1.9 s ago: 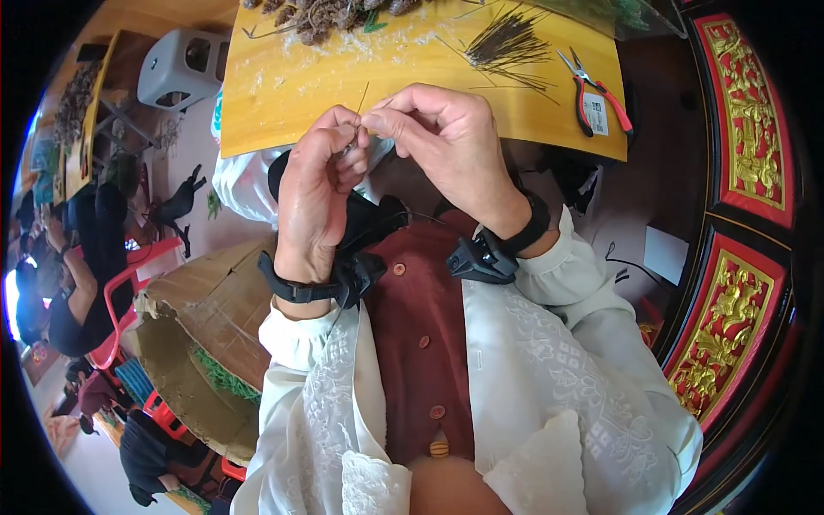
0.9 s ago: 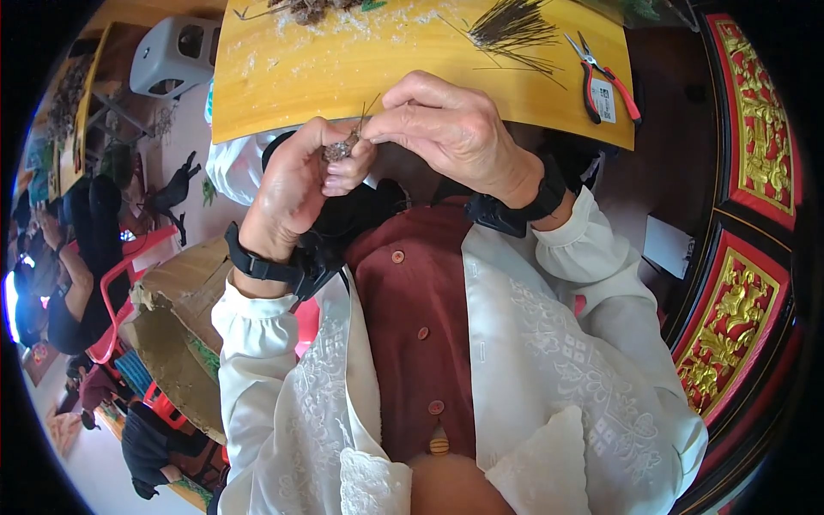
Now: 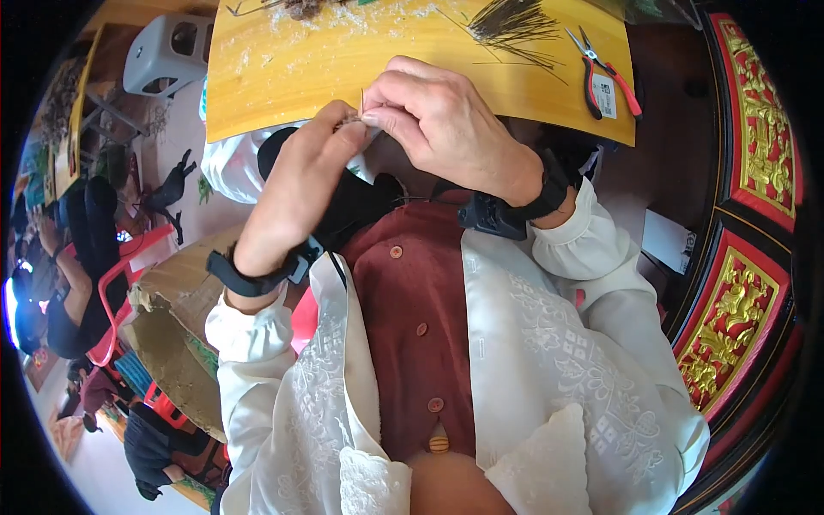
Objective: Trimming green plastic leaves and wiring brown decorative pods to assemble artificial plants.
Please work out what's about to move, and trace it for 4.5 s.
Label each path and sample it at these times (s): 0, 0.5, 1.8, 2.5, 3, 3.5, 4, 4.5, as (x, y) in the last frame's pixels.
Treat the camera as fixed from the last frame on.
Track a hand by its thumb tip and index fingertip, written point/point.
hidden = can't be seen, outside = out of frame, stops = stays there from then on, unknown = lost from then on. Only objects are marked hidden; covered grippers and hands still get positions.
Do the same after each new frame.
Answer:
small brown pod with wire: (350, 124) (368, 114) (389, 109) (433, 79) (433, 84) hidden hidden hidden
left hand: (359, 129)/(356, 141) (365, 117)/(382, 130) (392, 101)/(391, 114) (364, 7)/outside outside outside outside outside
right hand: (376, 110)/(376, 108) (397, 108)/(377, 96) (391, 93)/(382, 95) (452, 62)/(438, 66) (448, 67)/(437, 71) unknown

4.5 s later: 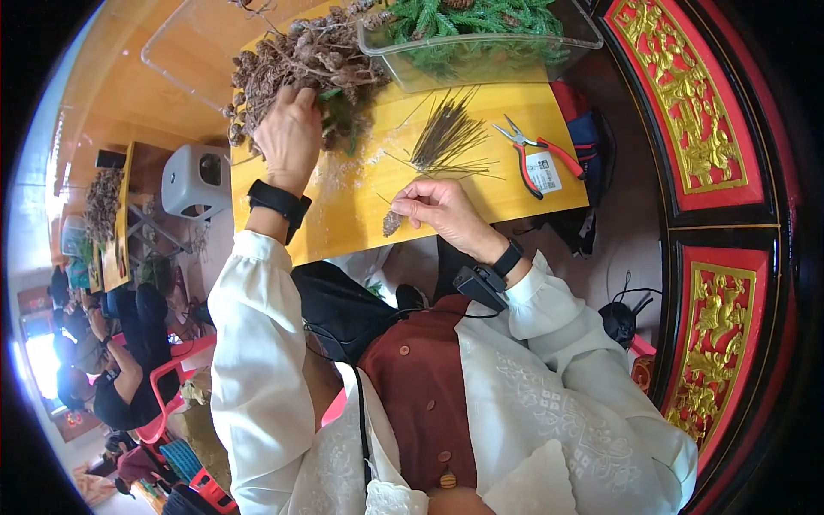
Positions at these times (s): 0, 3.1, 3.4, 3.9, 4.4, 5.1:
small brown pod with wire: hidden (400, 220) (400, 220) (375, 248) (355, 258) (345, 265)
green plastic leaf sprig: hidden (312, 202) (318, 199) (301, 207) (302, 218) (309, 224)
left hand: (309, 108)/(311, 99) (159, 279)/(168, 243) (302, 200)/(281, 195) (290, 225)/(283, 220) (305, 238)/(299, 241) (312, 241)/(312, 250)

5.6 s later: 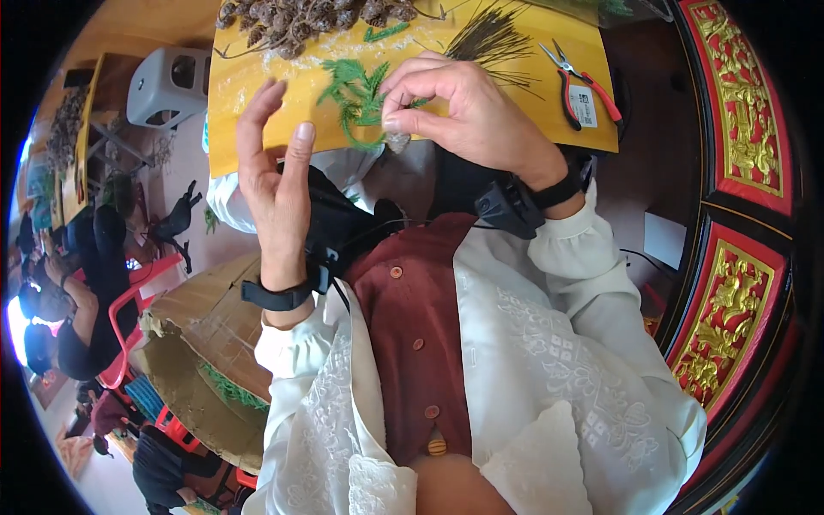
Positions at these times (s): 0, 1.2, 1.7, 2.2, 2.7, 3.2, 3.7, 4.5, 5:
small brown pod with wire: (397, 138) (392, 151) (401, 140) (399, 153) (383, 155) (379, 142) (368, 139) (360, 158) (356, 170)
green plastic leaf sprig: (359, 98) (358, 114) (361, 118) (359, 137) (355, 136) (356, 136) (356, 134) (356, 119) (352, 136)
left hand: (300, 119)/(281, 90) (324, 129)/(321, 119) (323, 135)/(327, 130) (317, 131)/(334, 125) (322, 137)/(343, 129) (328, 139)/(342, 132) (332, 145)/(343, 133) (343, 150)/(340, 137) (330, 151)/(332, 142)
right hand: (394, 121)/(397, 113) (393, 128)/(399, 122) (402, 116)/(412, 113) (398, 126)/(406, 125) (385, 134)/(389, 131) (376, 142)/(379, 130) (373, 146)/(374, 124) (366, 163)/(375, 149) (361, 119)/(364, 101)

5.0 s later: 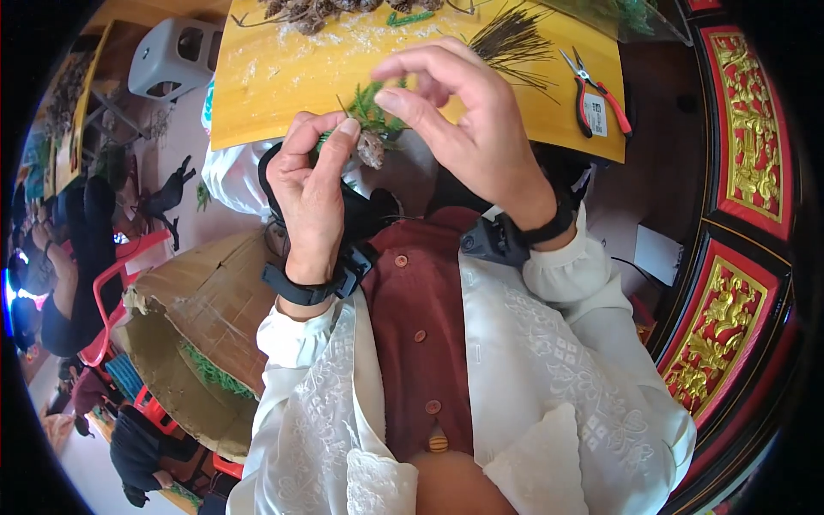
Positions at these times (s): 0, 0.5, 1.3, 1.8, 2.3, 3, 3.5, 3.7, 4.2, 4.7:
small brown pod with wire: (371, 151) (376, 167) (362, 152) (359, 149) (357, 145) hidden hidden hidden (296, 172) (280, 176)
green plastic leaf sprig: (371, 116) (404, 146) (402, 162) (375, 159) (395, 127) (385, 143) (385, 149) (375, 152) (328, 152) (292, 147)
red and black needle-nose pliers: (590, 88) (590, 88) (590, 88) (590, 88) (590, 88) (584, 84) (605, 88) (515, 70) (382, 93) (358, 104)
left hand: (347, 128)/(349, 119) (365, 137)/(374, 133) (357, 122)/(368, 129) (368, 138)/(371, 133) (384, 128)/(379, 127) (346, 120)/(356, 114) (361, 119)/(370, 112) (349, 125)/(361, 115) (285, 135)/(296, 122) (267, 139)/(270, 133)
right hand: (386, 98)/(391, 80) (375, 112)/(358, 107) (383, 114)/(388, 109) (383, 132)/(384, 126) (445, 96)/(450, 90) (585, 111)/(602, 88) (582, 91)/(581, 90) (501, 84)/(499, 61) (406, 110)/(385, 84) (383, 124)/(368, 96)

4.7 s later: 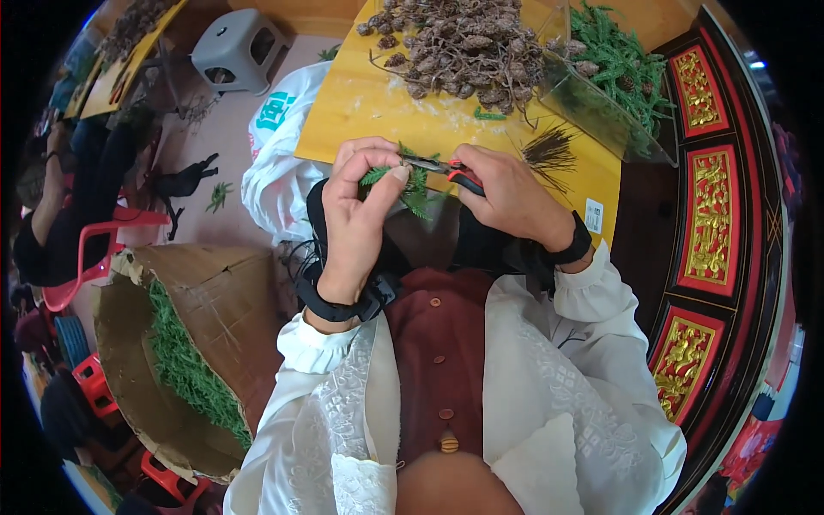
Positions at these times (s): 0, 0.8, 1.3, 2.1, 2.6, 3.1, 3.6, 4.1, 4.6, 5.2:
small brown pod with wire: (392, 202) (383, 198) (377, 194) (382, 192) (385, 191) (386, 192) (386, 193) (379, 203) (390, 187) (391, 188)
green plastic leaf sprig: (412, 184) (425, 210) (407, 215) (402, 232) (418, 209) (403, 234) (418, 209) (408, 228) (414, 192) (420, 195)
red and black needle-nose pliers: (451, 171) (454, 153) (453, 154) (451, 156) (450, 150) (456, 153) (461, 150) (465, 150) (459, 156) (463, 164)
left hand: (395, 170)/(397, 166) (393, 164)/(403, 157) (384, 158)/(399, 152) (395, 162)/(408, 155) (398, 154)/(405, 148) (405, 169)/(417, 166) (403, 153)/(409, 149) (400, 160)/(411, 157) (400, 148)/(405, 140) (398, 147)/(405, 140)
right hand: (465, 192)/(461, 168) (475, 170)/(465, 144) (463, 179)/(459, 156) (458, 170)/(454, 144) (458, 163)/(457, 133) (460, 154)/(453, 128) (467, 170)/(470, 142) (467, 160)/(465, 129) (464, 182)/(477, 173) (462, 187)/(474, 167)

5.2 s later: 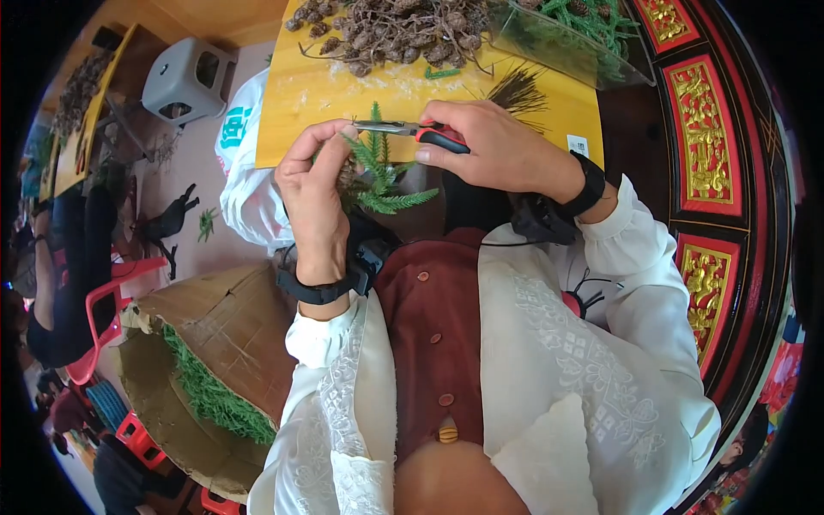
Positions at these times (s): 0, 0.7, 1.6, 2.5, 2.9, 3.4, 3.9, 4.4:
small brown pod with wire: (348, 176) hidden (344, 171) (352, 168) (346, 165) (337, 160) (330, 155) hidden
green plastic leaf sprig: (380, 175) (358, 211) (376, 170) (380, 155) (378, 166) (385, 173) (359, 147) (388, 175)
red and black needle-nose pliers: (418, 131) (420, 116) (416, 100) (410, 125) (410, 125) (397, 115) (406, 116) (420, 130)
left hand: (343, 133)/(350, 124) (337, 145)/(350, 139) (340, 127)/(347, 120) (347, 132)/(347, 118) (346, 137)/(348, 125) (355, 139)/(356, 132) (348, 133)/(337, 127) (364, 146)/(364, 132)
right hand: (422, 155)/(432, 130) (425, 132)/(421, 102) (417, 135)/(434, 120) (414, 148)/(426, 130) (416, 146)/(434, 130) (442, 94)/(443, 84) (426, 139)/(435, 121) (434, 165)/(432, 147)

